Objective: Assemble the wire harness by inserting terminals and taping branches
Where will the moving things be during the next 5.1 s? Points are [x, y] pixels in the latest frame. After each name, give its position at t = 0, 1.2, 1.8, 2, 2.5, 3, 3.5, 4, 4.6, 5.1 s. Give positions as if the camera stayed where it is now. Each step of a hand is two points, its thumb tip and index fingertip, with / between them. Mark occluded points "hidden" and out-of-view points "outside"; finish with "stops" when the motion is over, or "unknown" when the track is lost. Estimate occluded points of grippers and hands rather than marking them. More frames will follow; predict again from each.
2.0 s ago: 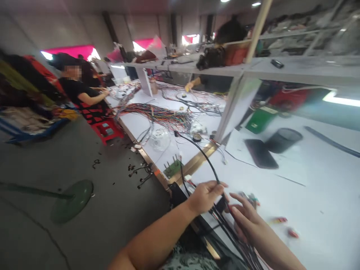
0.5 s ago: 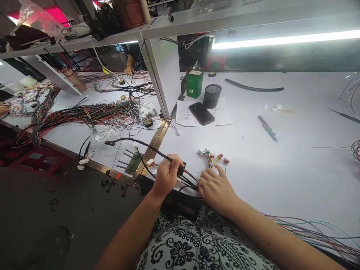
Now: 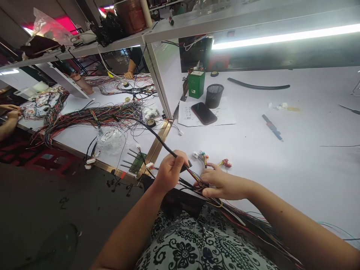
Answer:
multicolored wire harness with black taped branches: [202, 187] [203, 186] [207, 189] [206, 188] [211, 191] [211, 188] [211, 188] [214, 183] [216, 185] [213, 181]
black tape roll: [185, 165] [188, 173] [193, 174] [192, 178] [207, 172] [200, 177] [205, 178] [205, 174] stops
left hand: [182, 157]/[188, 167] [185, 155]/[189, 162] [184, 158]/[191, 163] [185, 155]/[191, 159] [191, 164]/[197, 167] [200, 163]/[203, 165] [195, 163]/[198, 166] [210, 159]/[210, 163] [211, 166]/[214, 171] [209, 152]/[208, 159]
right hand: [201, 192]/[199, 191] [201, 175]/[191, 165] [197, 174]/[193, 166] [202, 181]/[193, 168] [208, 176]/[203, 167] [208, 178]/[202, 168] [213, 179]/[205, 173] [211, 173]/[205, 160] [209, 163]/[200, 156] [211, 183]/[210, 174]

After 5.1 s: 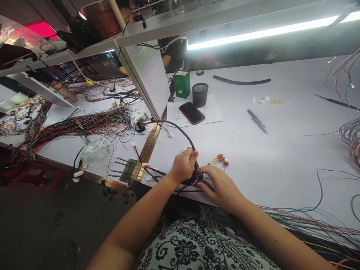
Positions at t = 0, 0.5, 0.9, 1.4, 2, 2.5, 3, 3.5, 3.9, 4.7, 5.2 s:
multicolored wire harness with black taped branches: [202, 183] [201, 187] [202, 188] [203, 188] [203, 185] [201, 185] [204, 191] [203, 188] [202, 190] [200, 191] [201, 194]
black tape roll: [192, 177] [194, 183] [191, 181] [196, 183] [205, 174] hidden hidden hidden [248, 166] stops
left hand: [196, 153]/[197, 160] [201, 175]/[200, 177] [203, 176]/[203, 177] [201, 174]/[199, 176] [197, 178]/[197, 177] [201, 180]/[195, 179] [202, 181]/[197, 181] [196, 178]/[192, 177] [194, 177]/[191, 176] [185, 180]/[177, 187] [186, 181]/[178, 189]
right hand: [202, 184]/[199, 175] [204, 190]/[200, 189] [204, 188]/[202, 185] [205, 188]/[204, 188] [212, 175]/[202, 173] [204, 179]/[198, 177] [208, 197]/[206, 207] [258, 176]/[247, 165] [233, 199]/[225, 188] [227, 201]/[223, 197] [226, 202]/[222, 197]

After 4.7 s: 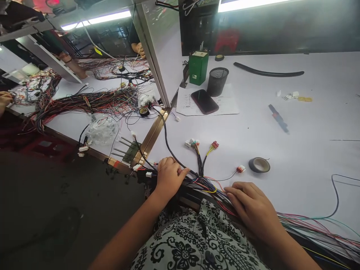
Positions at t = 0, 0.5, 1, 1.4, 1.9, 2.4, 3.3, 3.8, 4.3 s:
multicolored wire harness with black taped branches: [202, 181] [203, 185] [203, 185] [203, 185] [203, 184] [205, 184] [206, 183] [206, 184] [208, 173]
left hand: [188, 169]/[179, 175] [189, 170]/[180, 177] [184, 169]/[180, 176] [184, 169]/[180, 177] [185, 171]/[182, 174] [203, 184]/[202, 170] [201, 184]/[204, 172] [196, 177]/[196, 171] [198, 165]/[196, 156]
right hand: [231, 196]/[226, 191] [229, 197]/[226, 192] [230, 197]/[225, 192] [230, 195]/[226, 191] [229, 193]/[225, 189] [218, 178]/[213, 174] [223, 169]/[219, 161] [227, 210]/[217, 200] [254, 242]/[243, 233]

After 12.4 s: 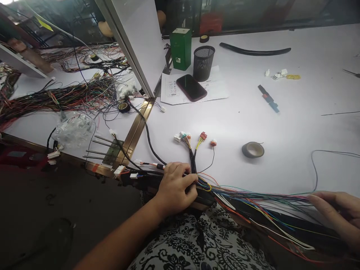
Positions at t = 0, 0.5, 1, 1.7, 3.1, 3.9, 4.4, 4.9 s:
multicolored wire harness with black taped branches: [201, 184] [201, 185] [201, 184] [200, 181] [196, 180] [194, 175] [211, 176] [224, 174]
left hand: [193, 184]/[197, 182] [196, 183]/[193, 185] [197, 179]/[196, 180] [196, 174]/[196, 178] [191, 171]/[176, 176] [132, 125]/[138, 133] [114, 120]/[122, 130] [111, 126]/[119, 126]

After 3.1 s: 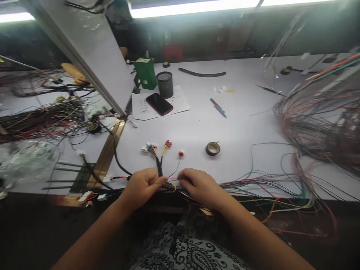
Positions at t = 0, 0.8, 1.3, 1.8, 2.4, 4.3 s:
multicolored wire harness with black taped branches: [169, 186] [166, 181] [179, 178] [178, 172] [165, 177] [159, 202]
left hand: [163, 178]/[150, 187] [102, 146]/[108, 153] [81, 144]/[90, 153] [75, 151]/[84, 149] [107, 177]/[119, 167] [25, 132]/[48, 134]
right hand: [182, 180]/[178, 182] [203, 192]/[198, 184] unknown

